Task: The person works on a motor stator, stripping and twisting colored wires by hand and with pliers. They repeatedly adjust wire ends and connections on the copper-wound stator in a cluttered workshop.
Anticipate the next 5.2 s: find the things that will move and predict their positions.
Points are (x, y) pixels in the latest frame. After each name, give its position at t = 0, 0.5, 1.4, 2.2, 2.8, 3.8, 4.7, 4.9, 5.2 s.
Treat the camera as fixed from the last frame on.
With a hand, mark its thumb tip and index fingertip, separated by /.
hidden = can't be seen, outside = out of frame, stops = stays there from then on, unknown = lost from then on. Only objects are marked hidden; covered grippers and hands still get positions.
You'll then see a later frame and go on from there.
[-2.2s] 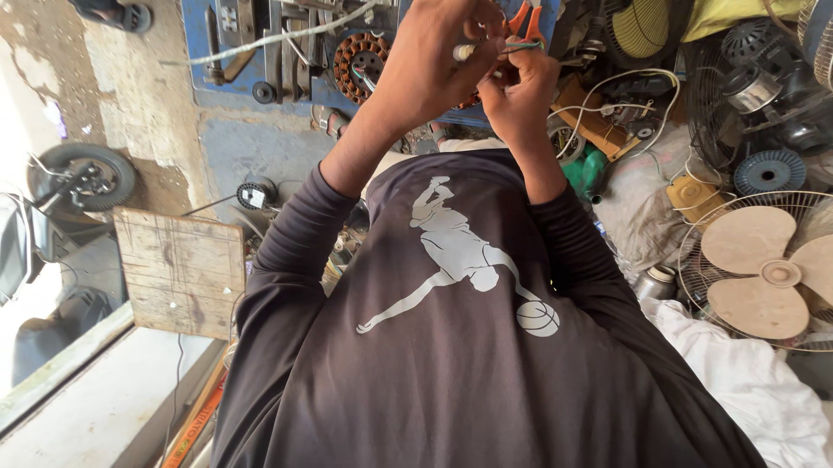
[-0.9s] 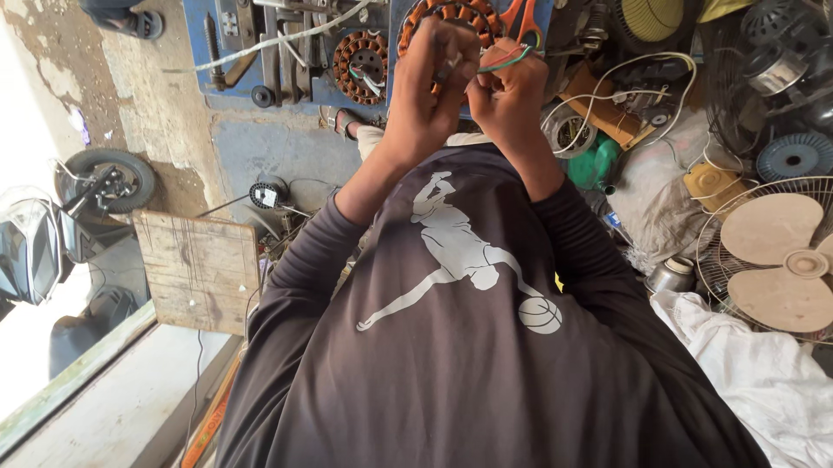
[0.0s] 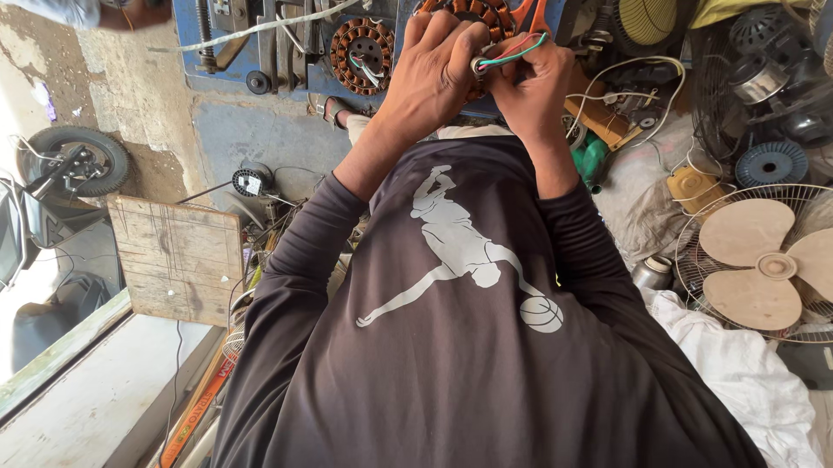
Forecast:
left hand: (483, 73)/(482, 32) (477, 68)/(480, 33) (476, 69)/(481, 39) (499, 65)/outside (485, 66)/(468, 52) (482, 65)/(488, 24) (477, 61)/(485, 18) (481, 52)/(486, 16) (478, 53)/(488, 19)
right hand: (480, 59)/(492, 61) (478, 60)/(488, 58) (478, 60)/(496, 59) (488, 57)/(493, 54) (496, 69)/(497, 53) (489, 53)/(490, 51) stops

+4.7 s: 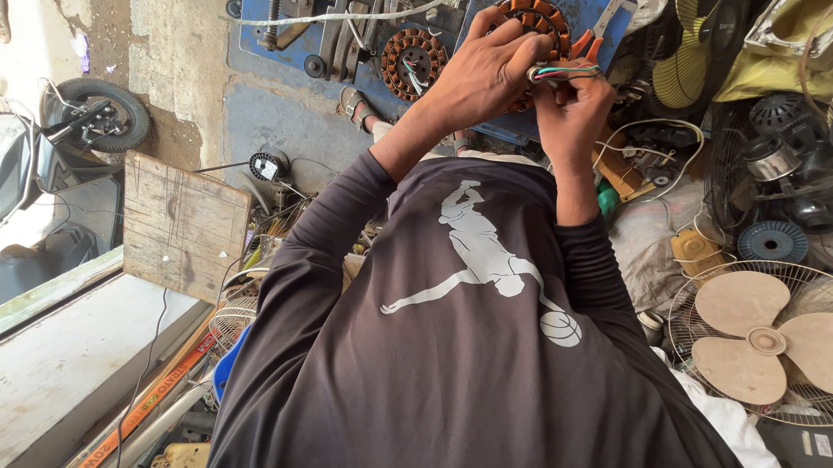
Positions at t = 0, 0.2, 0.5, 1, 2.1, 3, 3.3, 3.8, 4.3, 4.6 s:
copper-wound motor stator with shaft and colored wires: (521, 52) (520, 53) (524, 55) (523, 60) (516, 58) (518, 49) (515, 50) (528, 59) (538, 65) (539, 67)
left hand: (527, 82)/(547, 43) (533, 75)/(548, 41) (531, 75)/(550, 44) (521, 82)/(541, 51) (521, 73)/(534, 44) (526, 96)/(540, 70) (530, 90)/(530, 71) (524, 91)/(538, 70) (521, 87)/(540, 70) (516, 85)/(530, 64)
right hand: (535, 77)/(537, 72) (532, 78)/(538, 75) (537, 73)/(539, 70) (534, 75)/(539, 70) (546, 72)/(551, 62) (545, 85)/(570, 98) (547, 83)/(548, 75) (559, 82)/(559, 82) (546, 79)/(550, 78) (577, 65)/(576, 56)

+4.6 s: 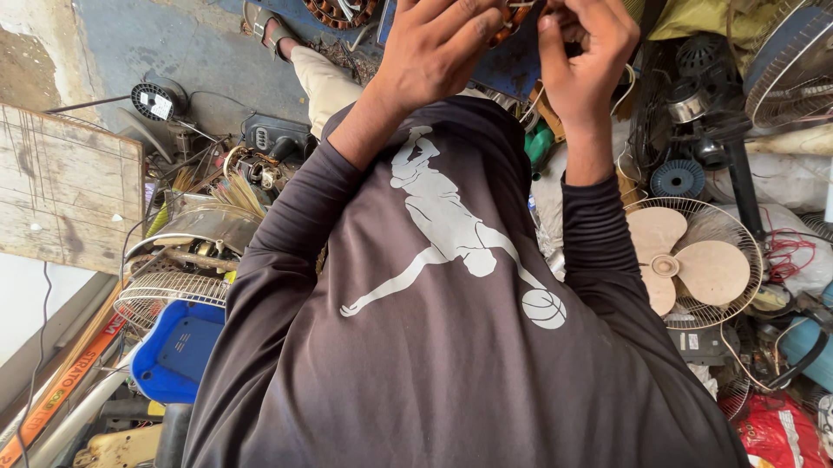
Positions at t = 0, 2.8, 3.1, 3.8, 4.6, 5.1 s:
copper-wound motor stator with shaft and colored wires: (505, 16) hidden hidden (455, 0) (466, 20) (463, 25)
left hand: (479, 36)/(498, 11) (478, 21)/(474, 15) unknown
right hand: (545, 15)/(544, 4) outside/(512, 7) (488, 12)/outside (483, 36)/(484, 41) (476, 54)/(484, 60) (478, 58)/(483, 56)

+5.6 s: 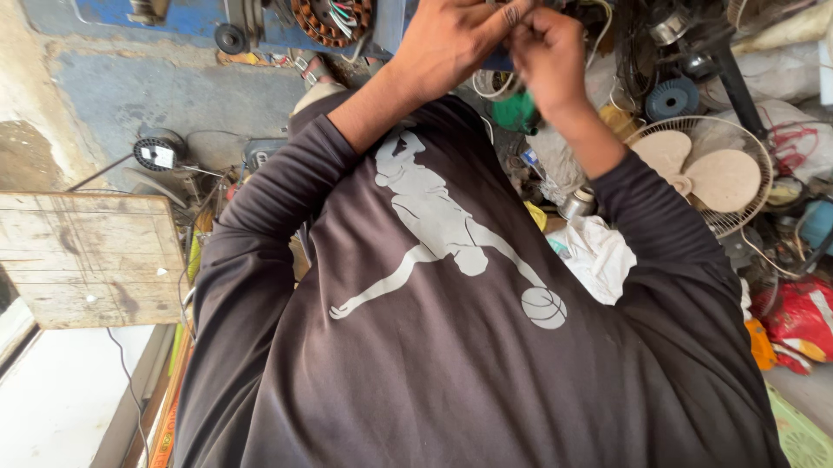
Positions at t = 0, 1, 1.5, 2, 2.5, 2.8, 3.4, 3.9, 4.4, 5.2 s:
left hand: (492, 39)/outside (486, 47)/(515, 8) (487, 51)/(505, 28) (495, 47)/(522, 19) (494, 50)/(526, 23) (499, 49)/(534, 16) (504, 47)/(539, 15) (505, 44)/(539, 11) (503, 42)/(542, 6) (505, 43)/outside
right hand: (517, 23)/(516, 39) (506, 46)/(500, 55) (504, 52)/(505, 57) (508, 55)/(506, 57) (507, 49)/(499, 59) (505, 58)/(506, 60) (509, 47)/(503, 60) (514, 45)/(502, 60) (506, 44)/(507, 52) (503, 41)/(506, 42)

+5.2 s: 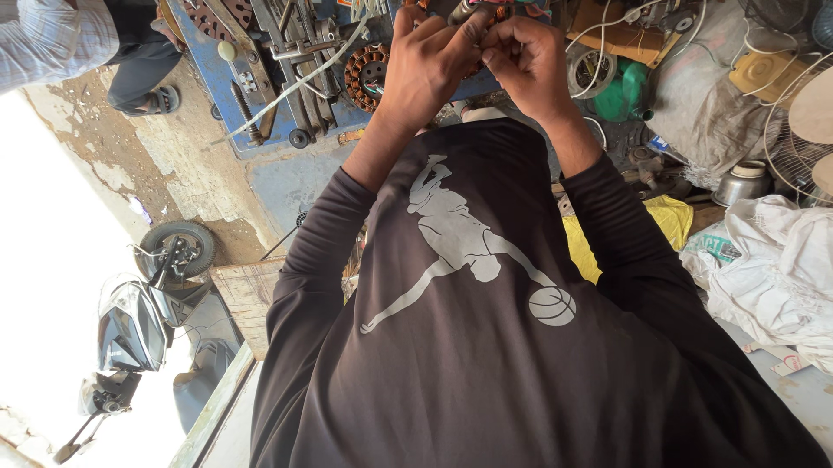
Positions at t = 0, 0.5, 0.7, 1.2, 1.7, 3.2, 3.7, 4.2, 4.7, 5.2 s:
copper-wound motor stator with shaft and colored wires: (450, 9) (466, 11) (463, 10) (466, 13) (467, 16) (466, 14) (467, 11) (464, 8) (464, 9) (470, 19)
left hand: (481, 53)/(487, 3) (467, 50)/(483, 23) (467, 47)/(481, 27) (468, 48)/(482, 27) (467, 48)/(476, 33) (464, 53)/(482, 27) (466, 52)/(477, 31) (472, 45)/(480, 26) (451, 34)/(456, 21) (454, 30)/(449, 3)
right hand: (486, 50)/(486, 51) (494, 45)/(492, 41) (493, 47)/(491, 45) (488, 43)/(490, 48) (484, 50)/(492, 49) (487, 45)/(492, 49) (487, 38)/(491, 44) (481, 39)/(489, 43) (469, 37)/(478, 32) (460, 44)/(474, 46)

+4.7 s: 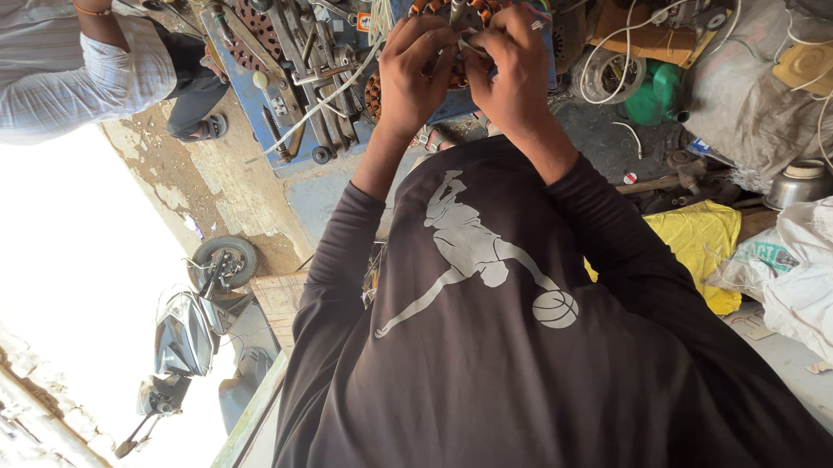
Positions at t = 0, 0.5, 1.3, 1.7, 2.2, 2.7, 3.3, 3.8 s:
copper-wound motor stator with shaft and colored wires: (459, 23) (467, 32) (462, 33) (460, 31) (463, 20) (466, 24) (451, 39) (444, 45)
left hand: (448, 48)/(451, 36) (453, 44)/(445, 19) (440, 50)/(439, 29) (445, 44)/(438, 29) (449, 37)/(440, 34) (456, 48)/(452, 48) (452, 66)/(447, 56) (460, 81)/(456, 61)
right hand: (468, 50)/(475, 44) (460, 57)/(473, 57) (454, 62)/(464, 56) (460, 60)/(467, 55) (491, 62)/(488, 47) (492, 34)/(501, 33) (489, 51)/(497, 41) (472, 60)/(480, 57)

